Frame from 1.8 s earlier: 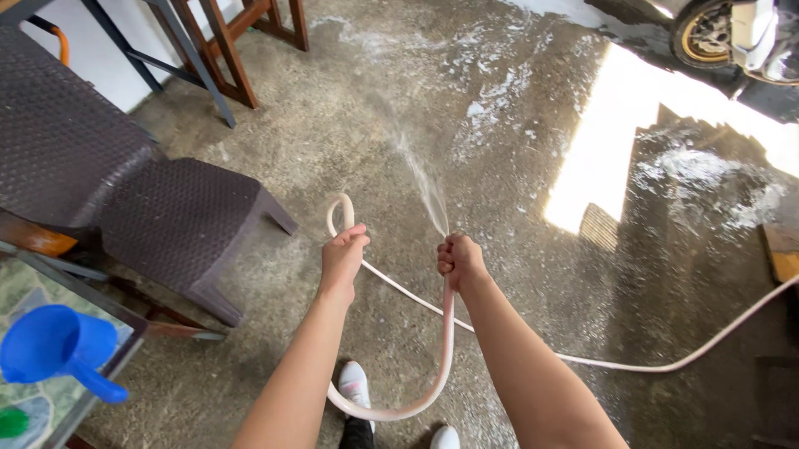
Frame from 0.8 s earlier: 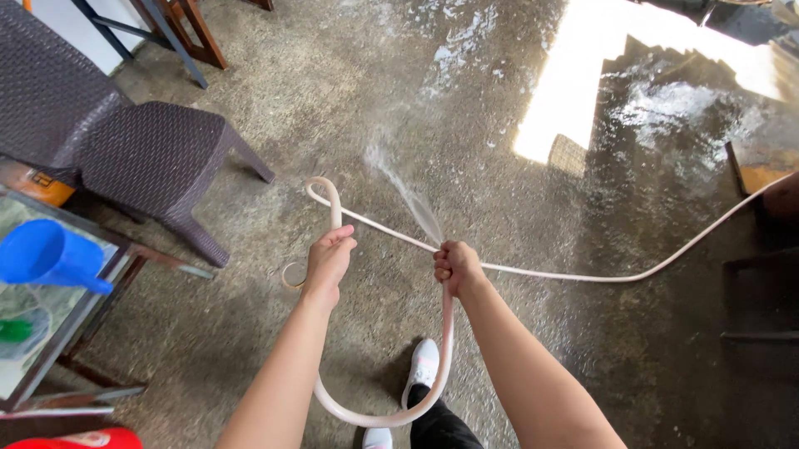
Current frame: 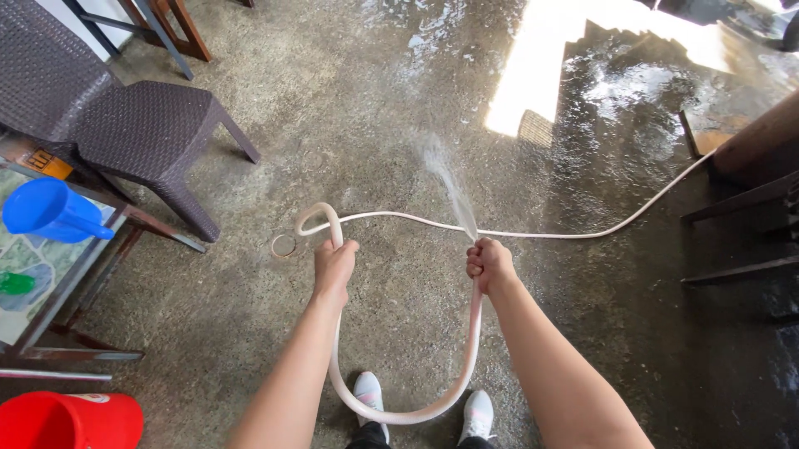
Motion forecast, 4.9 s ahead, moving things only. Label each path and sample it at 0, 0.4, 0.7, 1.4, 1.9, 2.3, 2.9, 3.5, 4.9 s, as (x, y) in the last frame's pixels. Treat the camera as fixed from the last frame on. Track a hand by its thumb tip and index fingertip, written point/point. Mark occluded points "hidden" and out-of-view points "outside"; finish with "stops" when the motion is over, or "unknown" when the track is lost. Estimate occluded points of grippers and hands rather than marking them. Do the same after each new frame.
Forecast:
pale pink garden hose: (474, 324) (560, 336) (590, 336) (495, 271) (508, 238) (480, 215) (493, 167) (499, 162) (398, 96)
left hand: (354, 245)/(351, 246) (438, 229)/(436, 235) (470, 222)/(469, 236) (398, 170)/(395, 176) (399, 143)/(400, 144) (392, 125)/(394, 134) (408, 82)/(410, 98) (397, 75)/(398, 89) outside/(309, 2)
right hand: (479, 242)/(478, 243) (559, 255)/(559, 257) (589, 260)/(587, 262) (482, 199)/(482, 202) (518, 181)/(519, 182) (472, 154)/(471, 156) (480, 113)/(481, 114) (504, 119)/(505, 119) (407, 63)/(404, 66)

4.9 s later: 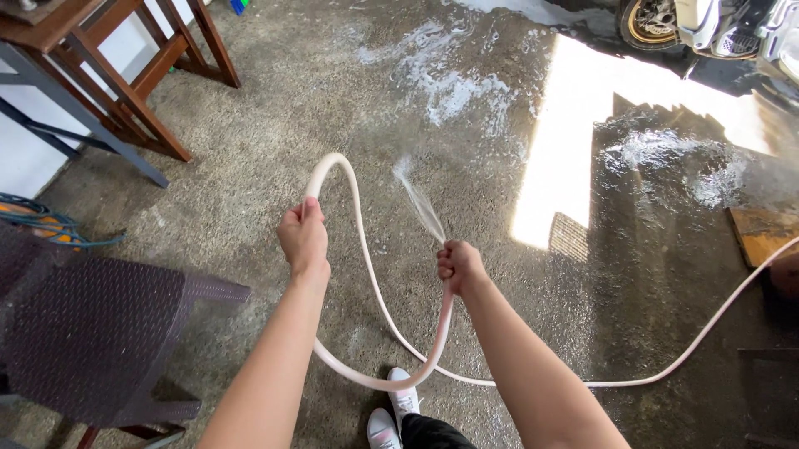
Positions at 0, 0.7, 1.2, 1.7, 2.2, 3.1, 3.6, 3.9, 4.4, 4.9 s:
pale pink garden hose: (444, 322) (447, 277) (389, 249) (384, 252) (470, 290) (570, 360) (631, 442) outside outside outside
left hand: (309, 197)/(319, 208) (323, 162)/(325, 173) (273, 139)/(279, 151) (293, 137)/(297, 153) (384, 158)/(381, 178) (493, 227)/(484, 250) (552, 301)/(542, 324) (607, 342)/(586, 352) (702, 370)/(682, 386) (699, 372)/(686, 390)
right hand: (447, 243)/(443, 247) (458, 219)/(458, 222) (412, 194)/(408, 195) (408, 198)/(402, 200) (503, 242)/(502, 243) (579, 301)/(580, 305) (631, 360)/(634, 366) (645, 383)/(649, 389) (774, 409)/(776, 413) (732, 381)/(735, 387)

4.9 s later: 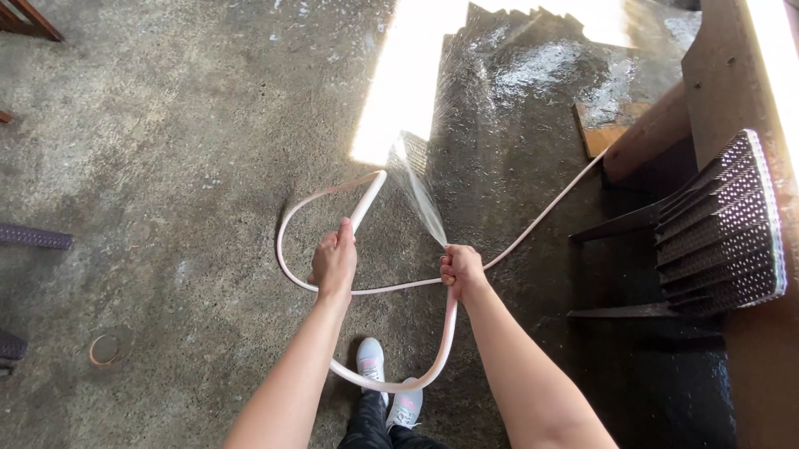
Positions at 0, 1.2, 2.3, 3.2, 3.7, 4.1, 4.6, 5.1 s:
pale pink garden hose: (451, 322) (407, 266) (532, 258) (516, 251) (468, 226) (389, 206) (361, 186) (354, 181)
left hand: (344, 221)/(355, 245) (272, 171)/(287, 187) (442, 143)/(448, 169) (409, 147)/(419, 164) (308, 145)/(327, 157) (197, 138)/(224, 150) (149, 149)/(180, 158) (149, 167)/(180, 174)
right hand: (448, 245)/(448, 249) (425, 200)/(422, 202) (542, 202)/(542, 206) (514, 188)/(513, 191) (462, 164)/(459, 167) (388, 148)/(387, 150) (375, 133)/(372, 137) (350, 127)/(348, 130)

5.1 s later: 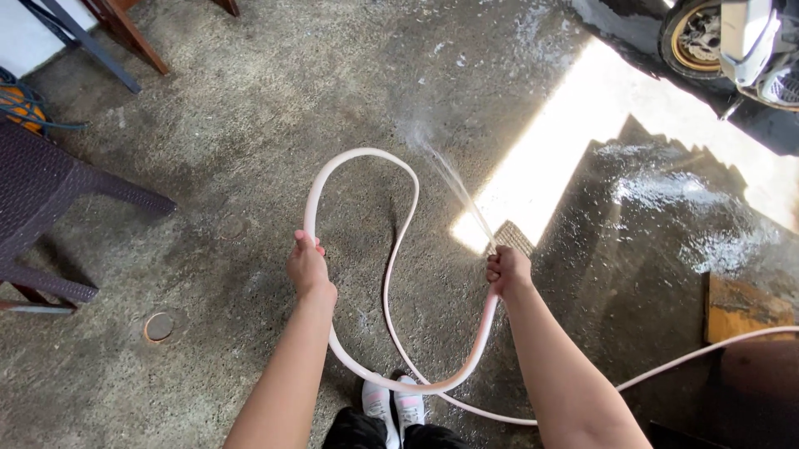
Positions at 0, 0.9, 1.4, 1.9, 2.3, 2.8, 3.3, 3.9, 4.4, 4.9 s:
pale pink garden hose: (486, 322) (343, 386) outside outside outside outside outside outside outside outside
left hand: (298, 229)/(320, 240) (134, 243)/(161, 251) (1, 322)/(41, 326) outside outside outside outside outside outside outside
right hand: (498, 247)/(494, 250) (397, 305)/(394, 310) (306, 385)/(301, 387) (223, 436)/(224, 443) outside outside outside outside outside outside

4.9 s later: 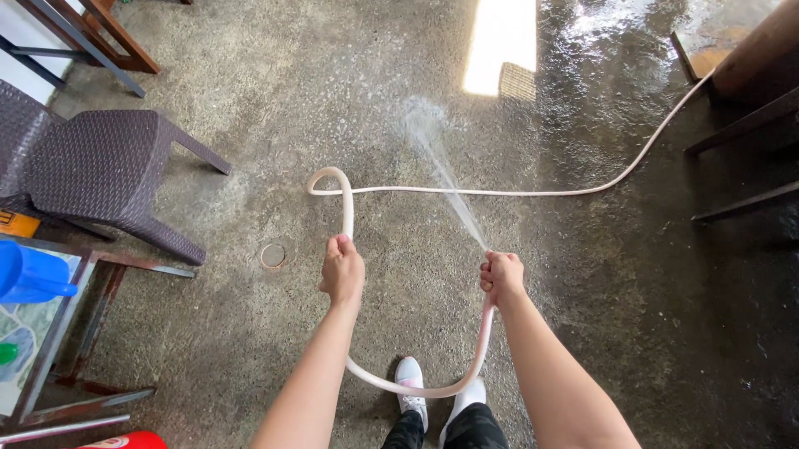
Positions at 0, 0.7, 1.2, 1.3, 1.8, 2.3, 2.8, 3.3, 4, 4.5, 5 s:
pale pink garden hose: (486, 327) (504, 282) (526, 265) (530, 262) (525, 254) (474, 248) (391, 249) (375, 258) (389, 240) (438, 190) (425, 144)
left hand: (342, 236)/(348, 242) (368, 215)/(378, 225) (390, 209)/(399, 220) (389, 210)/(398, 222) (393, 199)/(400, 209) (348, 170)/(351, 173) (216, 134)/(231, 144) (224, 150)/(237, 167) (254, 120)/(262, 138) (309, 88)/(308, 90) (435, 104)/(418, 105)
right hand: (489, 251)/(493, 255) (497, 216)/(504, 219) (517, 194)/(524, 196) (521, 191)/(527, 194) (512, 183)/(517, 186) (460, 182)/(465, 183) (409, 182)/(408, 185) (395, 192)/(395, 196) (414, 185)/(410, 186) (458, 139)/(457, 144) (440, 72)/(436, 76)

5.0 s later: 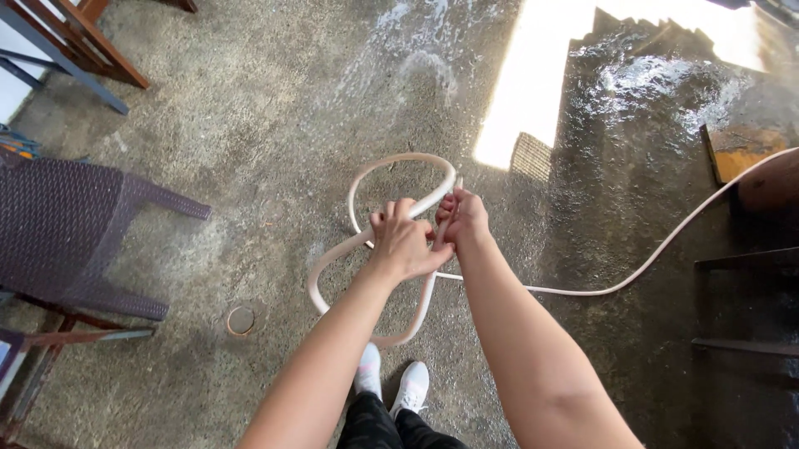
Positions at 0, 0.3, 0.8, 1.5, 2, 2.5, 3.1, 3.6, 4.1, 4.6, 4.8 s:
pale pink garden hose: (428, 284) (422, 257) (415, 222) (448, 209) (476, 200) (524, 182) (516, 169) (424, 166) (394, 153) (429, 158) (450, 158)
left hand: (445, 254)/(425, 246) (438, 223)/(421, 220) (425, 188)/(420, 184) (351, 98)/(351, 108) (379, 98)/(372, 109) (427, 90)/(417, 99) (365, 84)/(363, 92) (277, 62)/(282, 67) (254, 48)/(262, 55) (302, 46)/(312, 53) (331, 43)/(339, 50)
right hand: (457, 188)/(452, 193) (469, 162)/(458, 164) (434, 127)/(441, 115) (470, 143)/(461, 145) (486, 139)/(483, 141) (525, 119)/(519, 119) (507, 113)/(507, 115) (410, 114)/(411, 116) (397, 95)/(393, 94) (446, 103)/(447, 104) (459, 103)/(460, 102)

